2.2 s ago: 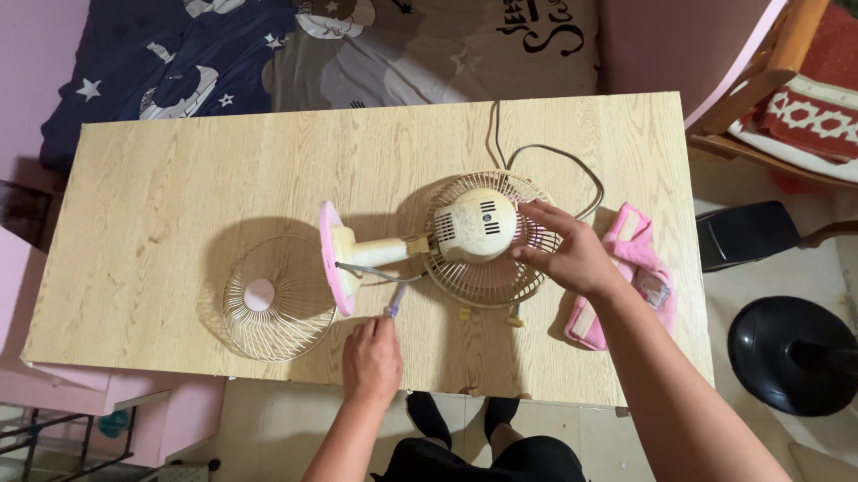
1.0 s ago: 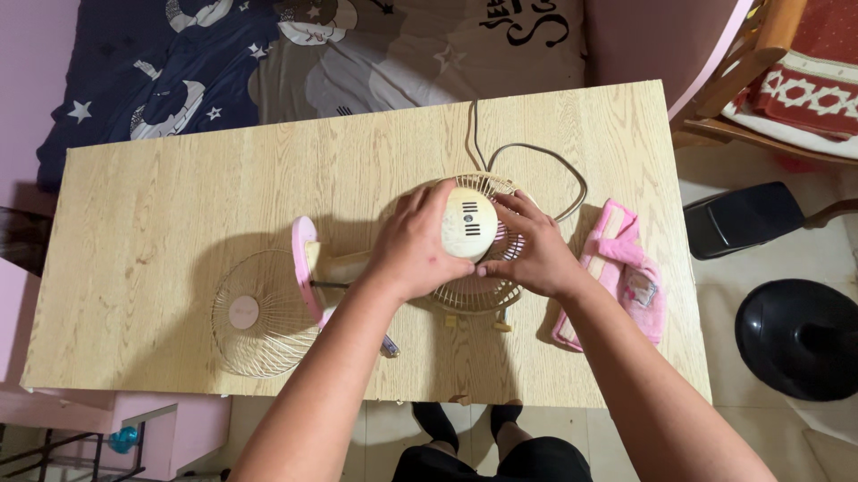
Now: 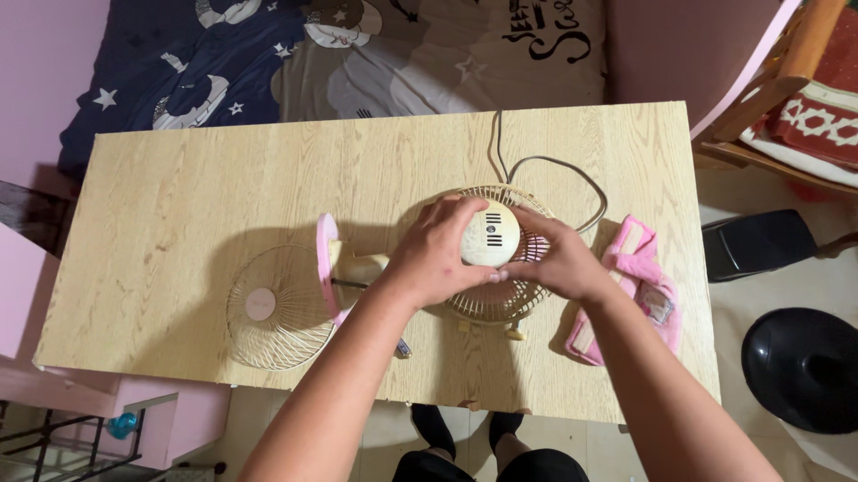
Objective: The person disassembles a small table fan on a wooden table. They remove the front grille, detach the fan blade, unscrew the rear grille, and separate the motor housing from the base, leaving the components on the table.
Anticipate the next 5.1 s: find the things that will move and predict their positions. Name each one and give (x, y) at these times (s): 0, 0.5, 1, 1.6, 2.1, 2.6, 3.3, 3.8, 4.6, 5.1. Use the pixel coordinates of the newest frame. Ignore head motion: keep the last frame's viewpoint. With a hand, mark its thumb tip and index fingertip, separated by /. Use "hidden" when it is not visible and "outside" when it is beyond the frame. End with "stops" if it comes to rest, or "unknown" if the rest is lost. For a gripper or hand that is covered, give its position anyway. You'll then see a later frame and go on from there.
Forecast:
small pink and cream table fan: (483, 262) (482, 263) (481, 263) (481, 264) (488, 248) (492, 222) (484, 206) (461, 202) (445, 193) (444, 185)
cream vented motor cover: (487, 234) (483, 234) (482, 237) (480, 236) (479, 235) (467, 227) (438, 218) (413, 224) (408, 217) (408, 206)
small cream oscillation knob: hidden hidden hidden hidden hidden hidden (473, 196) (415, 198) (392, 200) (393, 185)
left hand: (494, 282)/(479, 202) (489, 282)/(479, 204) (495, 288)/(473, 189) (496, 282)/(467, 195) (491, 283)/(469, 191) (479, 273)/(457, 178) (454, 275)/(416, 170) (428, 273)/(375, 184) (429, 276)/(369, 198) (410, 208)/(391, 176)
right hand: (501, 277)/(509, 210) (518, 233)/(506, 219) (519, 231)/(513, 221) (544, 231)/(551, 244) (566, 209)/(567, 217) (566, 182)/(575, 182) (539, 146)/(559, 154) (447, 131)/(497, 135) (412, 142)/(465, 114) (429, 149)/(468, 88)

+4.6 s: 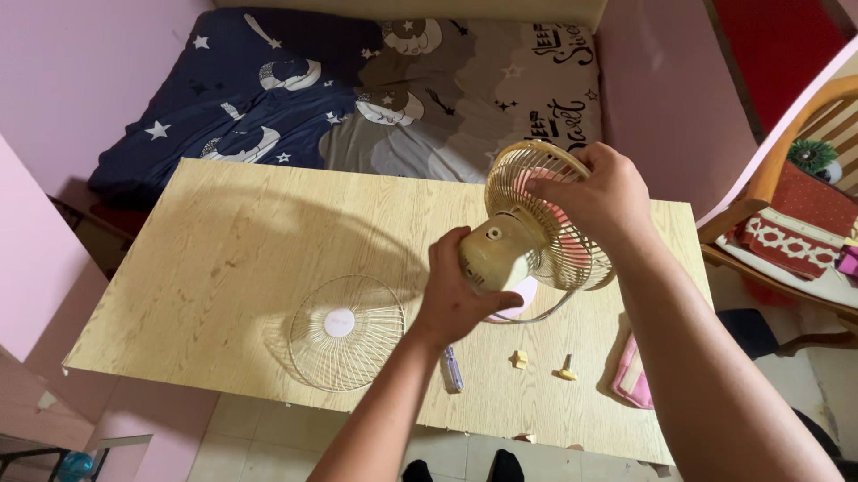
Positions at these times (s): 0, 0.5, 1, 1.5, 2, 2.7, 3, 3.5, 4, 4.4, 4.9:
small pink and cream table fan: (536, 234) (531, 229) (524, 229) (535, 221) (533, 223) (524, 219) (528, 222) (531, 218) (533, 231) (517, 234) (517, 234)
cream vented motor cover: (499, 250) (502, 241) (502, 246) (512, 246) (516, 248) (511, 254) (512, 255) (521, 257) (503, 254) (506, 261) (498, 269)
small cream oscillation knob: (495, 233) (496, 221) (493, 228) (511, 216) (508, 222) (502, 225) (508, 227) hidden hidden hidden hidden
left hand: (518, 300)/(465, 231) (510, 241)/(492, 215) (504, 241)/(486, 219) (517, 226)/(501, 214) (508, 223)/(496, 219) (504, 230)/(490, 226) (516, 245)/(493, 232) (515, 229)/(509, 225) (510, 217)/(505, 223) (504, 216)/(503, 220) (480, 224)/(483, 227)
right hand: (530, 188)/(568, 175) (534, 197)/(568, 158) (549, 221)/(591, 185) (468, 297)/(556, 225) (496, 279)/(571, 233) (474, 290)/(549, 240) (482, 283)/(549, 234) (483, 283)/(550, 233) (478, 282)/(534, 245) (491, 292)/(540, 255) (491, 298)/(522, 247)

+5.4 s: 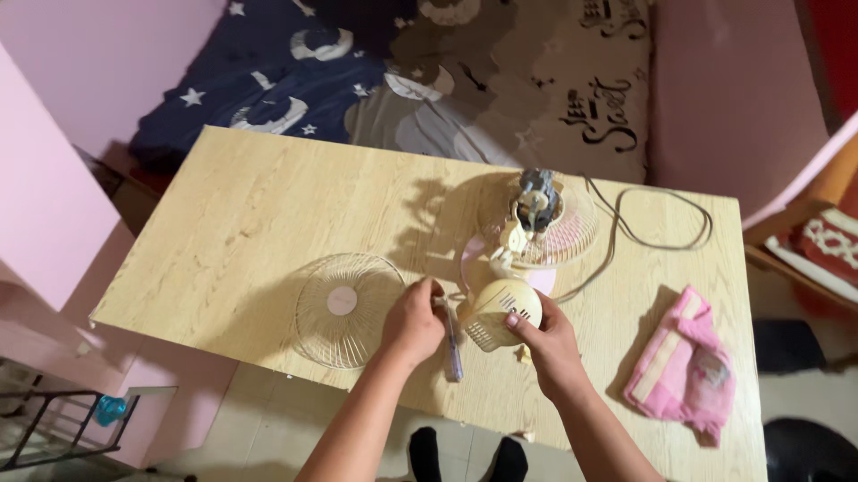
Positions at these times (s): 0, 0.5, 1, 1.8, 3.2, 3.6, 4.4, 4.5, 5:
cream vented motor cover: (501, 313) (489, 350) (490, 345) (482, 330) (473, 336) (473, 333) (469, 336) (463, 329) (413, 272)
small cream oscillation knob: (438, 303) (431, 317) (423, 331) stops
left hand: (437, 307)/(438, 297) (425, 338)/(435, 325) (469, 320)/(483, 319) (457, 318)/(477, 320) (468, 355)/(469, 352) (481, 350)/(480, 347) (472, 391)/(470, 369) (465, 375)/(467, 366) (395, 265)/(408, 246)
right hand: (510, 315)/(516, 288) (495, 358)/(519, 336) (499, 353)/(538, 332) (481, 355)/(485, 342) (509, 340)/(517, 325) (492, 346)/(502, 324) (504, 340)/(508, 328) (501, 330)/(501, 324) (482, 297)/(472, 278)

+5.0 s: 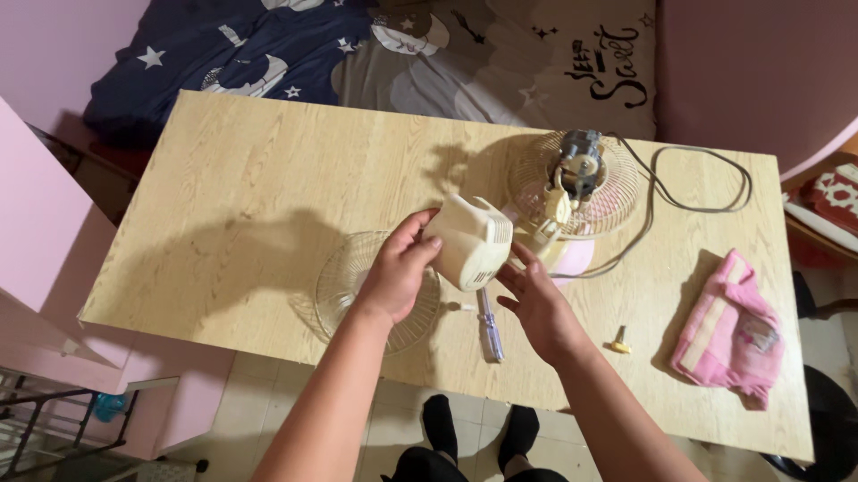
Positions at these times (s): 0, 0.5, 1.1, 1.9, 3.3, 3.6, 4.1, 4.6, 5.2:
small pink and cream table fan: (568, 198) (568, 198) (568, 198) (568, 198) (587, 219) (589, 229) (593, 232) (594, 237) (607, 248)
cream vented motor cover: (469, 242) (454, 197) (451, 202) stops
left hand: (440, 236)/(451, 214) (445, 186)/(435, 189) (462, 209)/(438, 187) (546, 179)/(517, 170) (553, 260)/(541, 238) (545, 261)/(539, 231) (546, 258)/(536, 226) (560, 232)/(557, 222) (626, 247)/(600, 210)
right hand: (534, 262)/(512, 243) (469, 221)/(474, 210) (453, 225)/(461, 219) (638, 219)/(630, 225) (633, 243)/(628, 242) (636, 266)/(636, 262) (633, 287)/(625, 282) (646, 269)/(636, 270) (668, 268)/(638, 269)

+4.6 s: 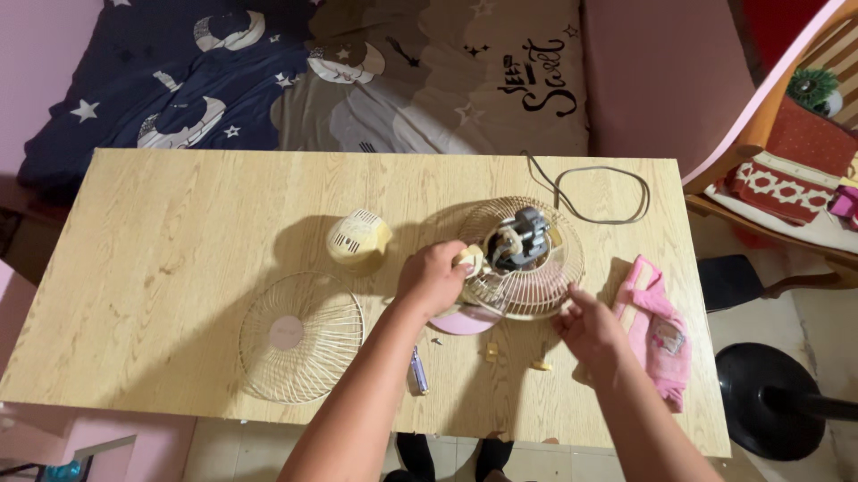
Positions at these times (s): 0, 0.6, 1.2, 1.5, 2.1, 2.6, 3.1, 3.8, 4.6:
small pink and cream table fan: (509, 261) (520, 271) (537, 257) (535, 259) (536, 266) (531, 268) (540, 251) (527, 237) (489, 229)
left hand: (469, 261)/(468, 250) (532, 271)/(510, 234) (520, 266)/(504, 226) (518, 266)/(504, 227) (521, 275)/(506, 231) (483, 273)/(466, 236) (454, 291)/(447, 259) (451, 280)/(446, 256) (434, 269)/(440, 251)
right hand: (573, 284)/(564, 286) (591, 282)/(566, 285) (597, 264)/(591, 261) (596, 268)/(587, 264) (594, 276)/(587, 269) (605, 278)/(601, 274) (617, 269)/(615, 245) (604, 248)/(607, 215) (533, 237)/(547, 216)

